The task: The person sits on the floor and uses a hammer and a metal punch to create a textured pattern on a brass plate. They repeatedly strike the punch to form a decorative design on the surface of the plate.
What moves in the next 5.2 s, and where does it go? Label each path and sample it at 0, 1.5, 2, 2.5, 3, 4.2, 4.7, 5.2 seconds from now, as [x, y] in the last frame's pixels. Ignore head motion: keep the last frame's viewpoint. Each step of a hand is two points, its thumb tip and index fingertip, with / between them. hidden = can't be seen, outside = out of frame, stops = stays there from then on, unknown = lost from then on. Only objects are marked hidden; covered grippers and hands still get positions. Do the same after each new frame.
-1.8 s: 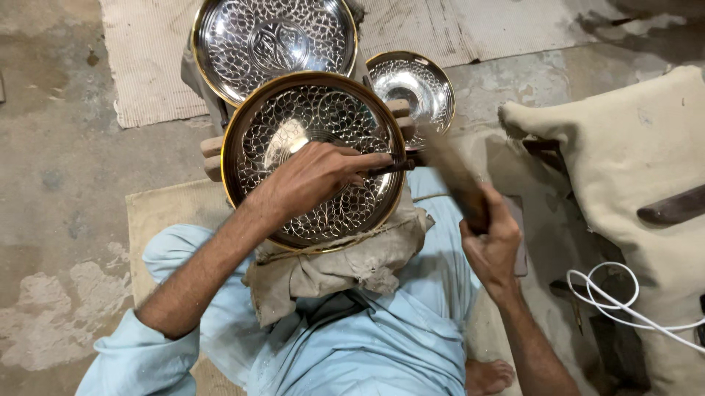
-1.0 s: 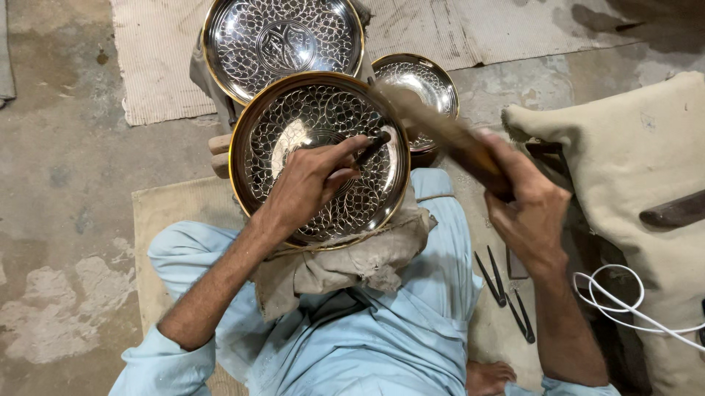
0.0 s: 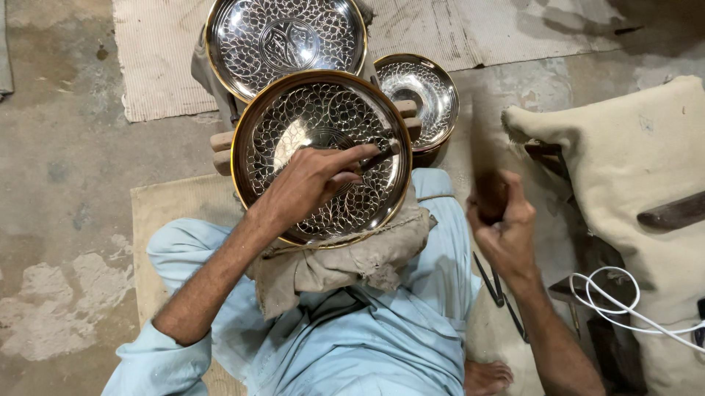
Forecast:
long wooden mallet stick: [486, 160] [516, 200] [511, 218] [473, 236] [501, 244] [474, 149] [390, 46] [390, 76]
dark metal punch: [373, 161] [386, 175] [391, 185] [393, 196] [288, 130] [305, 125] [303, 128] [299, 128]
left hand: [358, 180]/[377, 147] [358, 188]/[390, 167] [358, 178]/[404, 169] [356, 178]/[402, 181] [301, 155]/[281, 113] [317, 146]/[296, 109] stops
right hand: [470, 204]/[480, 176] [464, 225]/[478, 216] [455, 224]/[470, 216] [452, 228]/[459, 217] [438, 236]/[455, 234] [448, 197]/[464, 181] [433, 100]/[434, 39] [394, 69]/[353, 49]

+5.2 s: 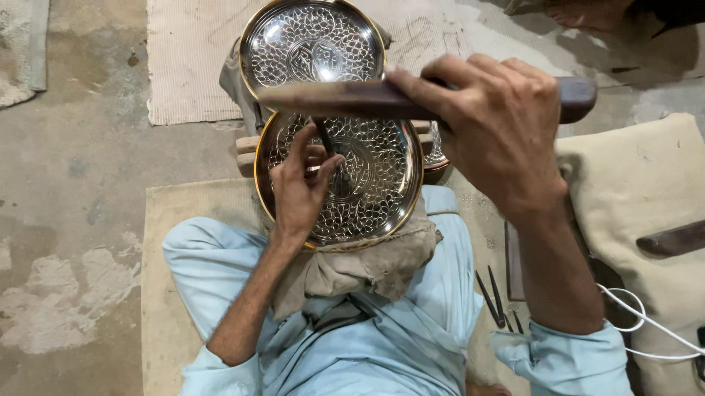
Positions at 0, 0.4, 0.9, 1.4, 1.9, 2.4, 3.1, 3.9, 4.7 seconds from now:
long wooden mallet stick: [424, 100] [420, 89] [446, 105] [443, 130] [449, 147] [450, 113] [428, 85] [460, 105] [453, 151]
dark metal punch: [327, 141] [328, 138] [351, 133] [371, 140] [382, 149] [338, 137] [327, 139] [360, 133] [383, 143]
left hand: [339, 156]/[322, 124] [340, 154]/[324, 123] [351, 158]/[350, 122] [357, 160]/[373, 130] [361, 166]/[384, 133] [346, 157]/[334, 120] [340, 154]/[319, 123] [354, 157]/[359, 119] [362, 166]/[383, 132]
right hand: [428, 95]/[394, 74] [442, 99]/[413, 57] [476, 130]/[469, 89] [483, 167]/[486, 112] [479, 196]/[480, 144] [492, 146]/[487, 104] [455, 93]/[428, 60] [501, 141]/[489, 88] [487, 192]/[495, 146]

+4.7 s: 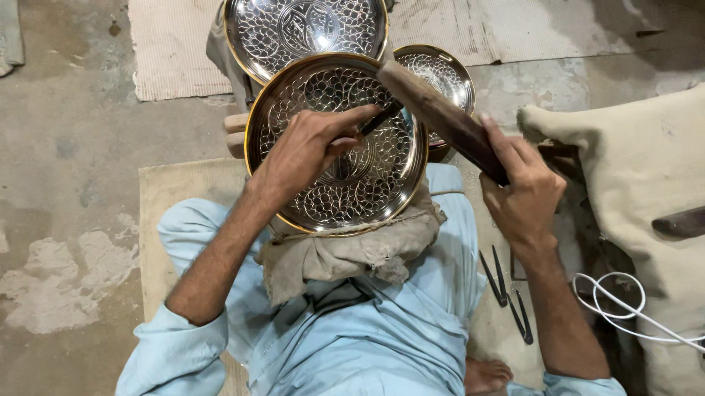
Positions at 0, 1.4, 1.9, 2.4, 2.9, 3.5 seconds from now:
long wooden mallet stick: [452, 126] [486, 82] [450, 100] [453, 79] [448, 75] [450, 86]
dark metal punch: [377, 120] [346, 114] stops
left hand: [355, 145]/[376, 108] [343, 139]/[345, 97] stops
right hand: [487, 170]/[495, 120] [470, 146]/[500, 99] [491, 136]/[474, 80] [491, 122]/[484, 67] [485, 115]/[471, 63] [481, 116]/[470, 68]

